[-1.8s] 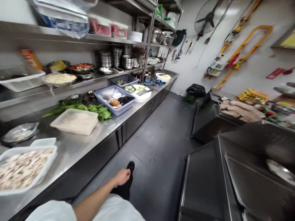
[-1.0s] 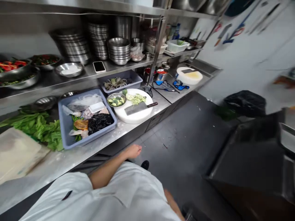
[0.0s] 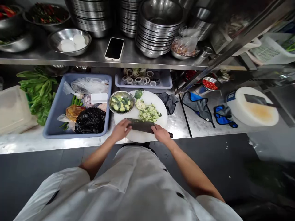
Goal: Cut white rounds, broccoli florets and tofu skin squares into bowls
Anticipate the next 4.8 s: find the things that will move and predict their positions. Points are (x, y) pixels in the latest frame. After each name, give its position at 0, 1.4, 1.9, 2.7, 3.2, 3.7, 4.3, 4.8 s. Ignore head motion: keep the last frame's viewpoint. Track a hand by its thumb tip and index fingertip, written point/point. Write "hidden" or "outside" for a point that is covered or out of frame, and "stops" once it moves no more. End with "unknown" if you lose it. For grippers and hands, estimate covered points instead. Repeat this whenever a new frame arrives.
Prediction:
steel cleaver with black handle: (145, 126) (153, 107) (158, 114) (155, 121) (158, 127) (168, 123) (148, 119) (145, 128)
pale broccoli stem chunk: (140, 104) (142, 111) (147, 95) (150, 97) stops
pile of broccoli trimmings: (149, 114) (149, 114) (149, 114) (146, 119) (142, 117) (139, 73) stops
left hand: (130, 126)/(132, 123) (140, 115)/(139, 109) (147, 99)/(145, 94) (159, 128)/(151, 118) (154, 121)/(151, 116) (149, 89)/(148, 91) (141, 121)/(131, 117) (137, 115)/(131, 111)
right hand: (157, 131)/(152, 128) (165, 116)/(161, 112) (175, 121)/(169, 117) (159, 132)/(162, 135) (158, 134)/(161, 136) (175, 131)/(176, 135) (153, 124)/(156, 126) (151, 135)/(154, 136)

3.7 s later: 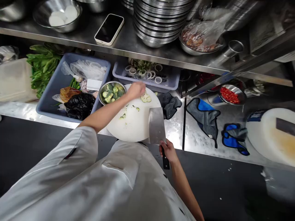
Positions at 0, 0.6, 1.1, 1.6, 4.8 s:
steel cleaver with black handle: (157, 129) (137, 118) (130, 128) (156, 132) hidden
smartphone in white case: (109, 29) (109, 29) (109, 29) (109, 29) (214, 159)
gray and blue cloth: (170, 104) (170, 104) (170, 104) (170, 104) (151, 112)
left hand: (145, 86)/(145, 88) (130, 119)/(121, 112) (124, 112)/(121, 106) (132, 76)/(133, 79) (148, 109)/(147, 104)
right hand: (160, 140)/(162, 144) (140, 126)/(143, 129) (133, 137)/(136, 139) (160, 147)/(162, 152) (230, 199)/(214, 153)

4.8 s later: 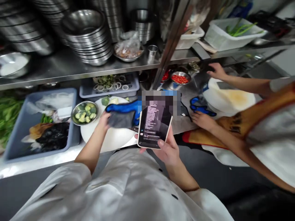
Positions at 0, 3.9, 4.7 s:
smartphone in white case: (154, 123) hidden (72, 66)
gray and blue cloth: (123, 115) hidden (148, 103)
left hand: (114, 112)/(113, 109) (79, 126)/(78, 121) (89, 121)/(85, 113)

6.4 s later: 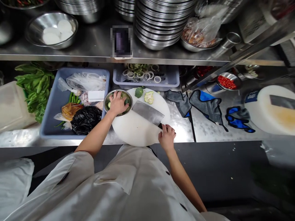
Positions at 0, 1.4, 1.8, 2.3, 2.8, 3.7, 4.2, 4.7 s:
steel cleaver with black handle: (150, 114) (161, 129) (155, 127) (156, 127) (154, 127) (157, 126) (151, 127) (152, 125)
green broccoli piece: (139, 92) (146, 122) (145, 122) (146, 124) (146, 124) (145, 125) (143, 125) (141, 126)
left hand: (129, 104)/(128, 98) (146, 124)/(146, 121) (145, 124)/(145, 121) (146, 124)/(145, 122) (143, 127)/(144, 123) (143, 128)/(144, 124) (145, 127)/(143, 123) (140, 129)/(140, 126)
right hand: (162, 132)/(162, 125) (170, 141)/(167, 140) (163, 136)/(162, 136) (162, 137)/(161, 138) (163, 137)/(162, 138) (162, 136)/(161, 137) (160, 137)/(159, 137) (159, 137)/(157, 137)

